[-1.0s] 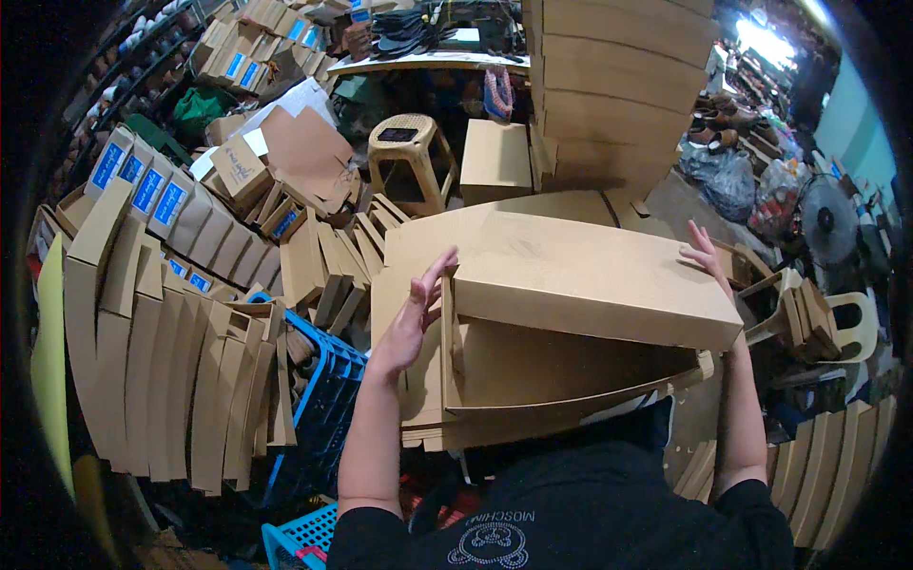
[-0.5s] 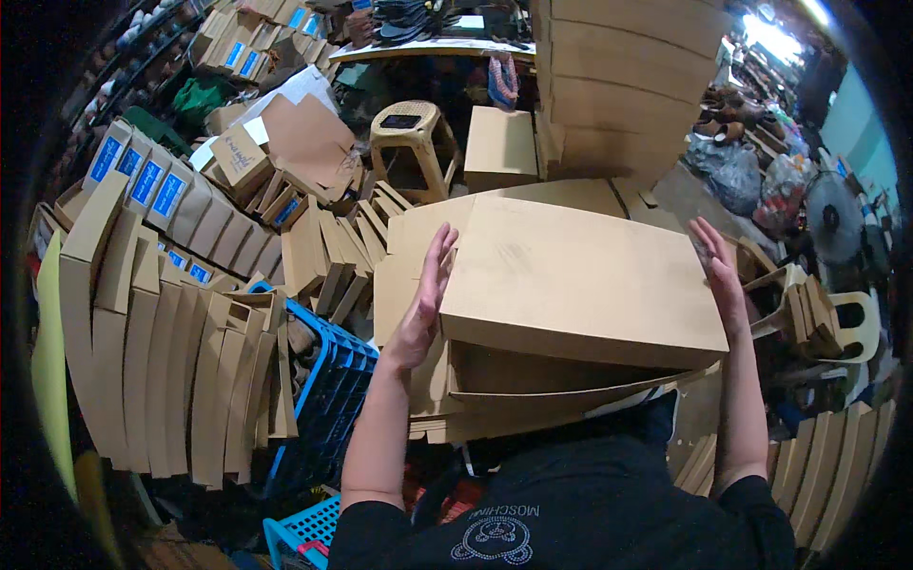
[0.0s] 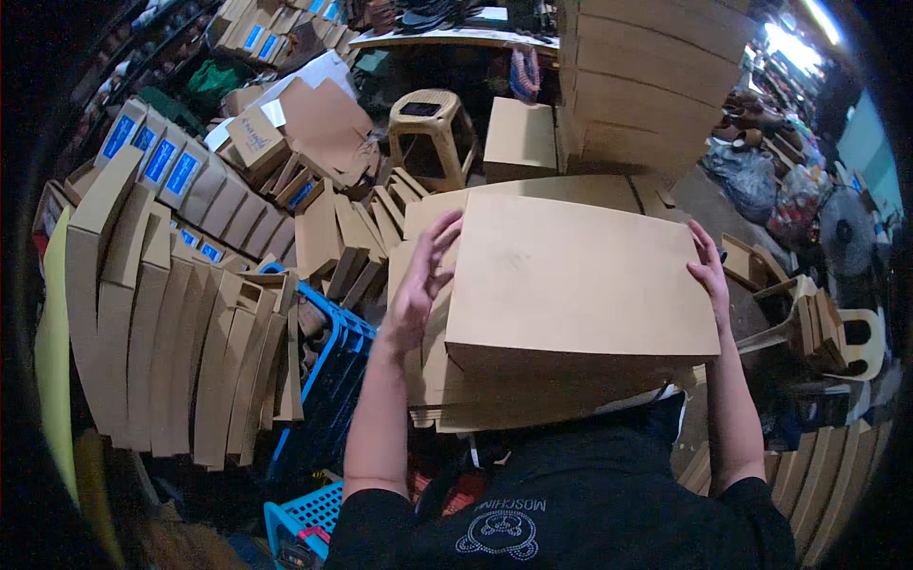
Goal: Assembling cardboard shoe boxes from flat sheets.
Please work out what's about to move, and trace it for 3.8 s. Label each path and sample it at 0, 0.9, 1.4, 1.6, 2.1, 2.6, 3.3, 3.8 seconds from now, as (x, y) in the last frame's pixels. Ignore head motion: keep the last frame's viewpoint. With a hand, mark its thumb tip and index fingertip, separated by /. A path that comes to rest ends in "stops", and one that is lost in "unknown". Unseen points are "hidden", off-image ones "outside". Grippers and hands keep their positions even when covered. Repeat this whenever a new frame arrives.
brown cardboard shoe box: (582, 292) (595, 276) (592, 277) (588, 278) (587, 283) (567, 267) (582, 260) (540, 271)
left hand: (436, 305)/(449, 213) (499, 352)/(509, 250) (503, 345)/(502, 256) (494, 297)/(491, 255) (480, 296)/(478, 270) (451, 290)/(438, 244) (482, 340)/(473, 252) (426, 285)/(433, 251)
right hand: (692, 262)/(690, 220) (705, 240)/(694, 209) (701, 244)/(689, 215) (697, 246)/(684, 221) (683, 264)/(700, 219) (702, 298)/(705, 240) (699, 303)/(685, 275) (660, 307)/(656, 265)

